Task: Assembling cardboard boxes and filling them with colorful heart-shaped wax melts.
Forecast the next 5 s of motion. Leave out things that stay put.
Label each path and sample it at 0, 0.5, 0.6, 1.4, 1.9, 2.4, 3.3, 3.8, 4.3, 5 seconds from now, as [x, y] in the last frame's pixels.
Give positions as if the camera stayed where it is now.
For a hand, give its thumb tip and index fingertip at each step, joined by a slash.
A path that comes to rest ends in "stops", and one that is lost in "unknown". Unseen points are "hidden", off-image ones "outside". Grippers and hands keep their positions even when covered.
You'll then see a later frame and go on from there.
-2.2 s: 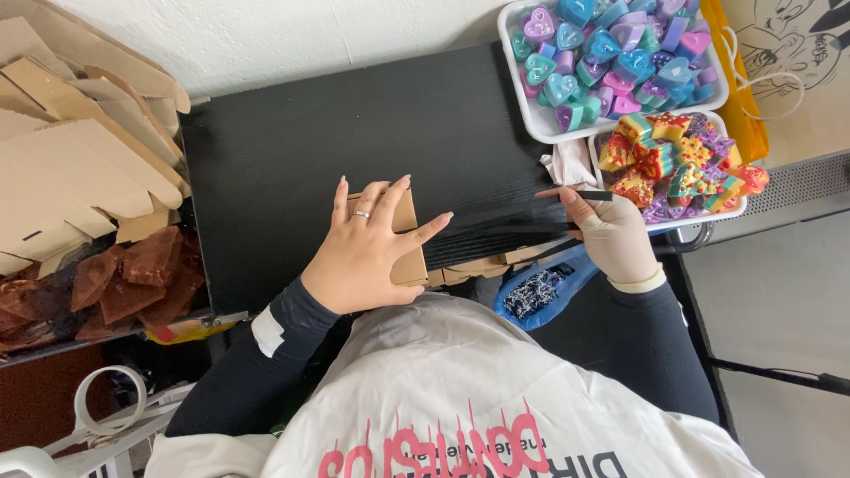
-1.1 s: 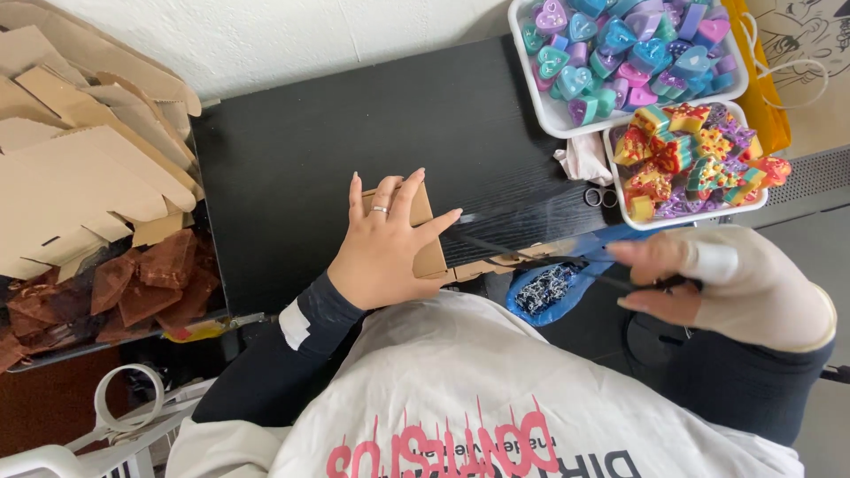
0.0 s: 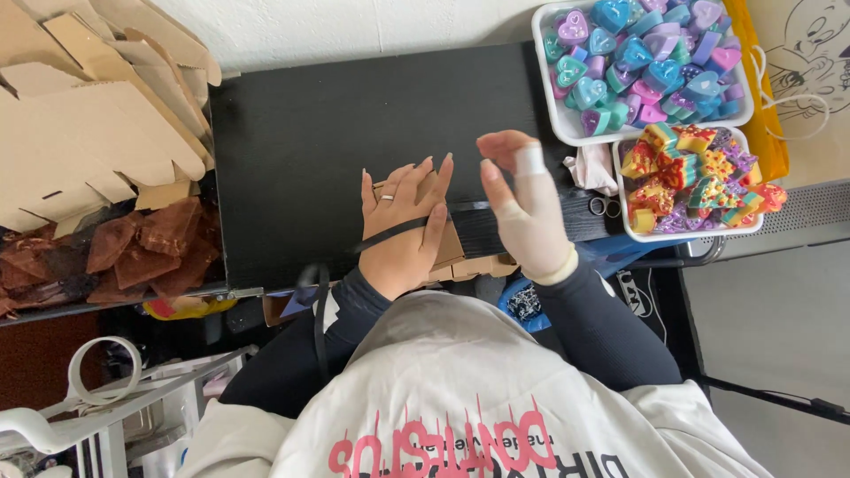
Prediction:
small brown cardboard box: [422, 226] [435, 234] [441, 228] [462, 240] [471, 248] [513, 235] [498, 228] [503, 254] [476, 256] [454, 241]
black ribbon: [412, 223] [399, 230] [408, 234] [450, 234] [470, 244] [518, 234] [502, 229] [500, 255] [471, 251] [445, 237]
left hand: [442, 207]/[450, 163] [424, 205]/[419, 167] [422, 212]/[418, 182] [438, 217]/[438, 191] [416, 217]/[424, 193] [415, 276]/[421, 315] [435, 253]/[425, 202] [392, 252]/[389, 242] [388, 222]/[455, 254] [377, 255]/[431, 241]
right hand: [490, 168]/[489, 137] [442, 197]/[436, 161] [445, 201]/[445, 177] [493, 270]/[501, 289] [520, 261]/[520, 281] [576, 245]/[596, 272] [559, 231]/[563, 250] [565, 253]/[573, 269] [542, 242]/[542, 260] [549, 224]/[500, 223]

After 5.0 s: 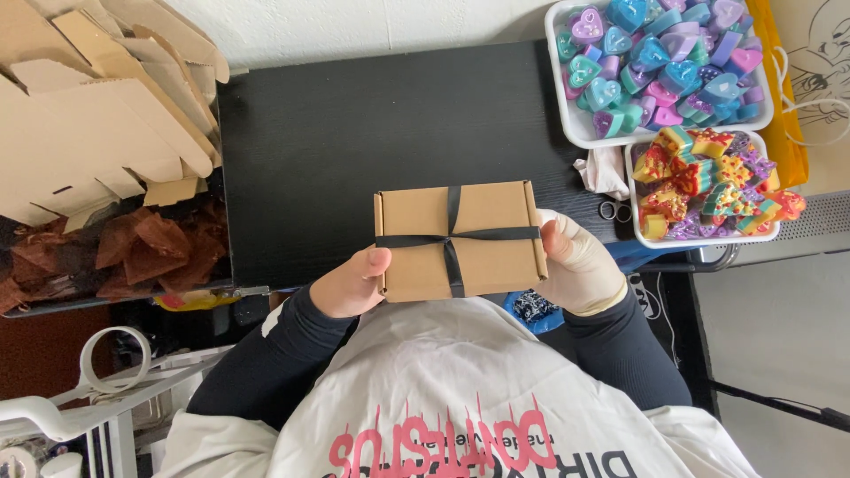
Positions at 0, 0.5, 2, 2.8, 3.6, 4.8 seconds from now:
small brown cardboard box: [458, 242] [440, 258] [442, 211] [438, 214] [463, 236] [465, 238]
black ribbon: [449, 238] [436, 254] [440, 206] [440, 210] [459, 238] [464, 235]
left hand: [380, 254]/[435, 241] [362, 262]/[422, 252] [426, 203]/[394, 181] [475, 286]/[491, 238] [284, 142]/[258, 156] [436, 219]/[432, 216]
right hand: [555, 227]/[505, 224] [527, 254]/[506, 265] [495, 216]/[468, 239] [501, 209]/[491, 228] [536, 212]/[517, 243] [548, 220]/[515, 244]

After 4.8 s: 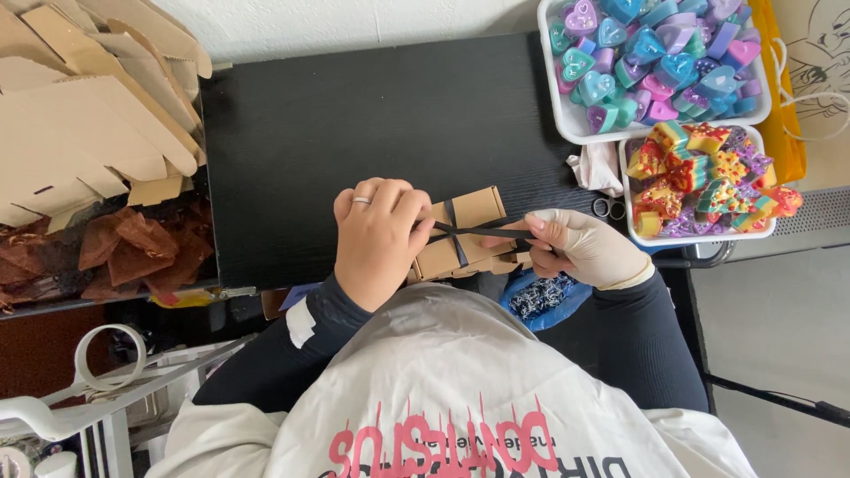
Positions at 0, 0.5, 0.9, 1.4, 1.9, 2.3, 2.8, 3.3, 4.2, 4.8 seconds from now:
small brown cardboard box: [458, 234] [468, 231] [475, 220] [450, 231] [452, 230] [448, 227] [450, 230] [445, 228] [437, 211] [435, 219]
black ribbon: [457, 231] [471, 224] [471, 233] [450, 227] [454, 223] [452, 217] [452, 220] [448, 220] [441, 209] [437, 214]
left hand: [428, 215]/[424, 212] [450, 236]/[460, 229] [470, 236]/[460, 219] [441, 226]/[434, 220] [449, 226]/[441, 222] [445, 222]/[436, 219] [449, 226]/[440, 224] [443, 224]/[437, 222] [447, 201]/[435, 204] [418, 256]/[392, 252]
right hand: [542, 216]/[510, 240] [510, 238]/[474, 226] [500, 245]/[460, 230] [474, 254]/[482, 251] [461, 243]/[472, 224] [471, 249]/[476, 245] [457, 242]/[473, 224] [450, 247]/[464, 225] [538, 305]/[541, 301] [526, 235]/[530, 259]

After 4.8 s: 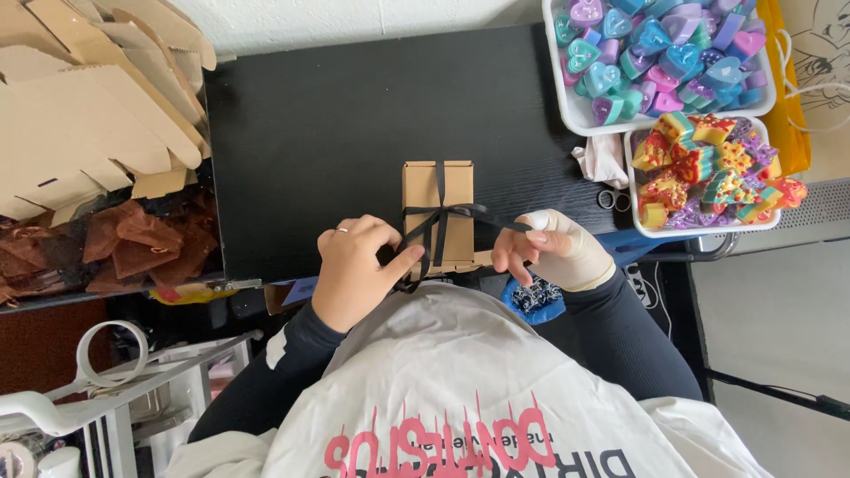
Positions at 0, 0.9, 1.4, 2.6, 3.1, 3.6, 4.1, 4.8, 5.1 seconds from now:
small brown cardboard box: [438, 215] [438, 215] [438, 215] [456, 209] [441, 189] [427, 196] [428, 221] stops
black ribbon: [442, 211] [443, 213] [448, 211] [459, 208] [443, 190] [441, 195] [454, 201] [457, 213] [438, 211]
left hand: [421, 253]/[395, 249] [285, 264]/[262, 252] [433, 246]/[405, 244] [393, 248]/[390, 248] [390, 237]/[383, 237] [414, 217]/[424, 200] [439, 197]/[455, 179] [451, 222]/[439, 208] [454, 221]/[455, 148]
right hand: [532, 234]/[535, 259] [507, 227]/[495, 251] [492, 231]/[477, 244] [469, 230]/[462, 208] [454, 213]/[449, 187] [452, 220]/[445, 196] [449, 227]/[441, 212] [524, 164]/[504, 193] [438, 228]/[441, 240]

